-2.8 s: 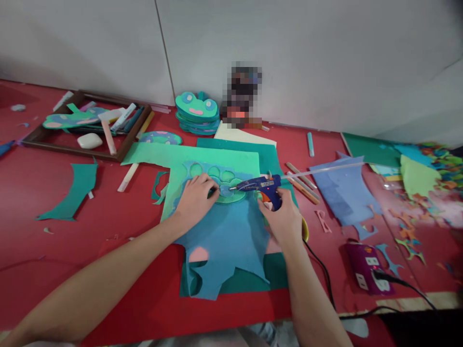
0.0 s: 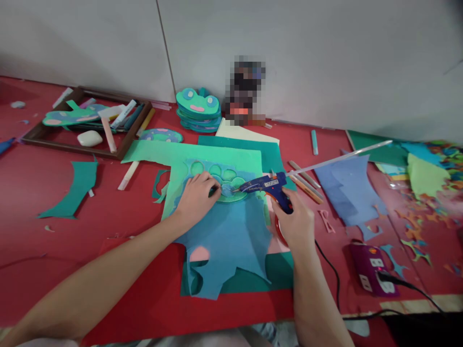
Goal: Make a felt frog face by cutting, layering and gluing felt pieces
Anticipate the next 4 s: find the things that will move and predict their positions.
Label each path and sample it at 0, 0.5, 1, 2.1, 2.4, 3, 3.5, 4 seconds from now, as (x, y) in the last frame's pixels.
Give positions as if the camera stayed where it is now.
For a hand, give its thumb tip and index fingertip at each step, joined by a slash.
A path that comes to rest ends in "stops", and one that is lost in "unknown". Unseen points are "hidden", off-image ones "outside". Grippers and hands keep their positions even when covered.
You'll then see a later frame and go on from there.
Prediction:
blue hot glue gun: (272, 185) (272, 185) (284, 183) (302, 179) stops
small blue felt circle: (226, 190) (226, 190) (226, 188) (227, 189) (228, 188) (236, 195) (244, 201) (245, 184)
left hand: (218, 189)/(218, 191) (218, 188)/(218, 192) (218, 189)/(218, 191) (218, 189)/(218, 191) (219, 188)/(220, 190) (226, 196)/(228, 195) (231, 211)/(239, 210) (235, 207)/(238, 199)
right hand: (275, 200)/(278, 189) (277, 199)/(278, 189) (276, 194)/(288, 186) (302, 190)/(310, 184) (287, 191)/(287, 184) (252, 200)/(247, 199) (251, 195)/(254, 207) (253, 180)/(253, 185)

